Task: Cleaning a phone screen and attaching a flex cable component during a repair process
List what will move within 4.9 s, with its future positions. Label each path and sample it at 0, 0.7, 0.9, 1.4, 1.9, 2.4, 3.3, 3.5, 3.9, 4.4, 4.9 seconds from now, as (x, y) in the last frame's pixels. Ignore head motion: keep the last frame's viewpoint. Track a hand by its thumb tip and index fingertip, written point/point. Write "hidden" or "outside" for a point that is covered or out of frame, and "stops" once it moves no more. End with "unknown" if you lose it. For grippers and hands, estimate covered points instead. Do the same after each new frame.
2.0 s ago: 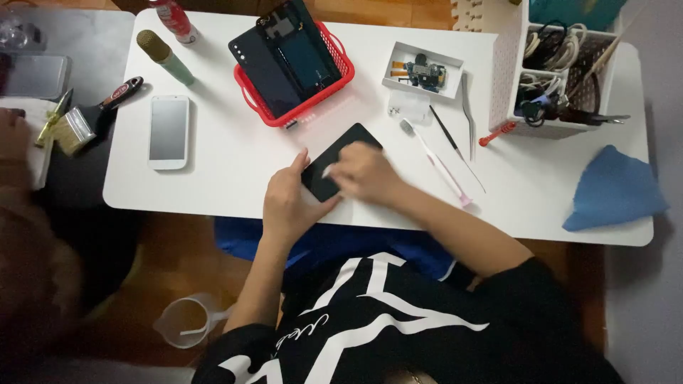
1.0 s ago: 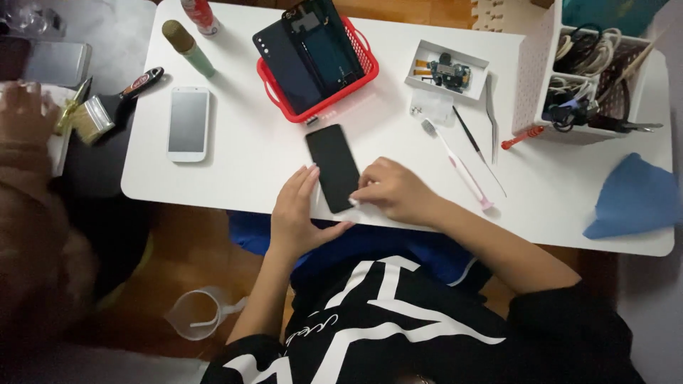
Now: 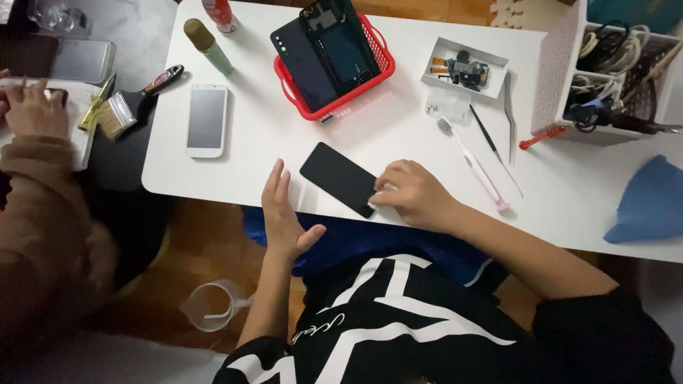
small white wipe: (372, 204) (362, 183) (376, 203) (303, 161) (369, 219) (290, 175) (333, 195) (304, 168) (365, 203) (320, 172) (378, 192)
left hand: (329, 230)/(287, 169) (325, 212)/(283, 172) (328, 210)/(289, 170) (315, 218)/(289, 177) stops
right hand: (380, 195)/(375, 204) (372, 177)/(368, 182) (389, 194)/(383, 203) (306, 147)/(309, 156) (374, 210)/(374, 218) (295, 163)/(301, 172) (338, 183)/(338, 191) (307, 152)/(309, 163) (373, 196)/(373, 203) (320, 161)/(323, 168) (391, 186)/(384, 191)

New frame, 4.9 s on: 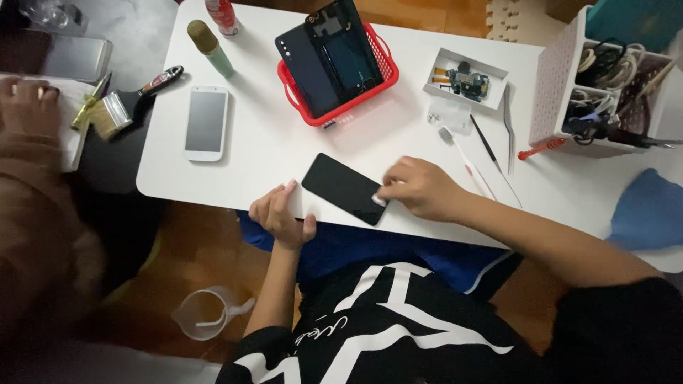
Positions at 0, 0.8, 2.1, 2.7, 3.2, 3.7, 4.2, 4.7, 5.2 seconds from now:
black phone screen assembly: (346, 189) (384, 184) (413, 177) stops
small white wipe: (379, 198) (456, 206) (400, 248) (281, 161) (248, 134) stops
blue microfiber cloth: (649, 213) (649, 213) (649, 213) (672, 216) (615, 254) (459, 231) (431, 197) (443, 231) (419, 236)
left hand: (315, 219)/(292, 186) (369, 186)/(335, 138) (344, 193)/(346, 148) (288, 165)/(273, 147) (403, 230)/(397, 200) (422, 225)/(433, 203) (422, 262)/(448, 225) (418, 259)/(424, 224) (400, 222)/(397, 226)
right hand: (390, 192)/(383, 198) (459, 202)/(462, 200) (400, 240)/(395, 239) (630, 217)/(669, 206) (637, 255)/(637, 258) (487, 227)/(488, 238) (435, 243)/(415, 193) (462, 228)/(464, 268) (438, 249)/(423, 235)

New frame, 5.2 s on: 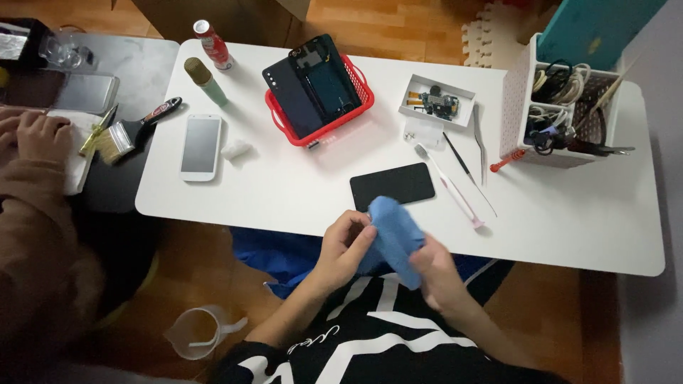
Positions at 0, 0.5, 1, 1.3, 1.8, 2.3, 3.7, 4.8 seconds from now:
blue microfiber cloth: (393, 239) (398, 249) (412, 222) (403, 227) (403, 232) (407, 232) (390, 198) (376, 217)
left hand: (376, 227)/(373, 231) (357, 223)/(373, 196) (359, 221)/(351, 213) (351, 223)/(357, 205) (372, 236)/(367, 215) (367, 245)/(363, 218) (396, 247)/(385, 203) (362, 253)/(370, 222)
right hand: (407, 248)/(398, 239) (424, 235)/(424, 234) (459, 189)/(450, 197) (456, 197)/(449, 181) (427, 240)/(430, 213) (439, 230)/(436, 219) (386, 232)/(388, 200) (393, 231)/(382, 223)

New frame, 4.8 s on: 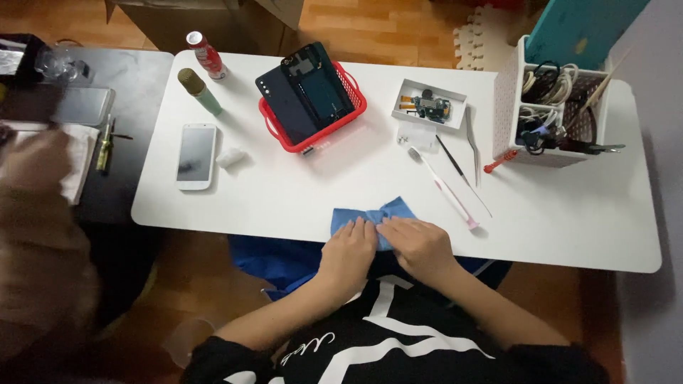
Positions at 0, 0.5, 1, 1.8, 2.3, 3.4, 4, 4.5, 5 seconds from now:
black phone screen assembly: hidden hidden hidden hidden (379, 224) (387, 227) (347, 174) (351, 181) (359, 194)
blue microfiber cloth: (372, 221) (374, 224) (378, 219) (388, 211) (382, 208) (474, 236) (504, 207) (478, 221) (435, 197)
left hand: (361, 257)/(367, 226) (361, 244)/(367, 232) (361, 232)/(365, 223) (384, 214)/(373, 205) (376, 208)/(371, 203) (383, 253)/(383, 220) (316, 183)/(341, 177) (323, 169)/(360, 156) (330, 173)/(374, 171)
right hand: (391, 234)/(379, 226) (391, 237)/(377, 233) (387, 230)/(379, 219) (393, 207)/(407, 215) (390, 203)/(388, 190) (517, 218)/(515, 200) (519, 223)/(550, 178) (497, 222)/(502, 219) (447, 180)/(443, 152)

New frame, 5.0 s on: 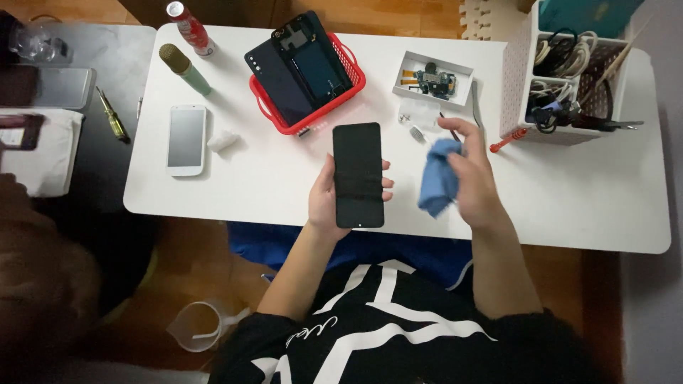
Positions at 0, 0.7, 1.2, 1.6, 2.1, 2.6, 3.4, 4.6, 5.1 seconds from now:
black phone screen assembly: (359, 175) (340, 168) (371, 188) (345, 169) (283, 180) (276, 181) stops
blue microfiber cloth: (440, 177) (360, 197) (351, 137) (355, 211) (353, 190) (332, 159) (346, 199) (401, 150) (353, 214)
left hand: (328, 153)/(375, 150) (312, 152)/(347, 134) (340, 162)/(372, 151) (317, 154)/(345, 135) (258, 170)/(276, 150) (249, 175)/(268, 150) (238, 175)/(263, 149) (240, 173)/(265, 148) (244, 174)/(266, 148)
right hand: (453, 159)/(448, 129) (353, 218)/(332, 212) (362, 147)/(339, 141) (365, 217)/(343, 214) (359, 206)/(347, 194) (337, 171)/(334, 176) (347, 210)/(336, 203) (412, 157)/(408, 150) (359, 219)/(345, 208)

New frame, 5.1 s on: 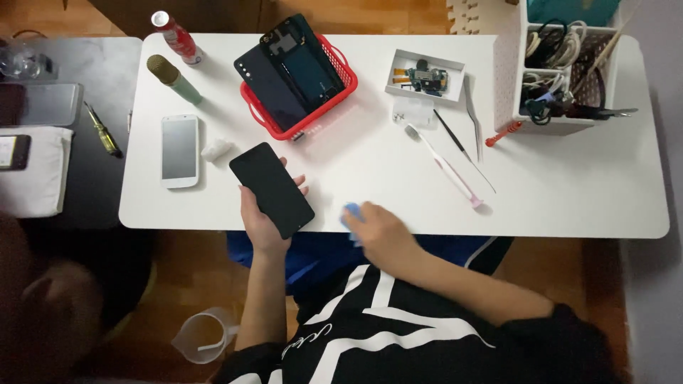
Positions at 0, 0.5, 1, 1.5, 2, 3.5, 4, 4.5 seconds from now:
black phone screen assembly: (272, 190) (361, 173) (363, 173) (355, 176) stops
blue microfiber cloth: (353, 219) (423, 221) (417, 215) (354, 172) (336, 179) (376, 223) (223, 196) (220, 189)
left hand: (242, 185)/(263, 158) (378, 187)/(363, 143) (371, 185)/(345, 144) (338, 204)/(313, 162) (337, 206)/(315, 163) (370, 220)/(371, 200) (205, 206)/(201, 202) (323, 205)/(298, 179)
right hand: (360, 223)/(345, 213) (417, 208)/(410, 199) (416, 208)/(411, 188) (367, 181)/(360, 179) (355, 185)/(337, 178) (364, 219)/(366, 215) (384, 188)/(375, 190) (389, 193)/(383, 180)

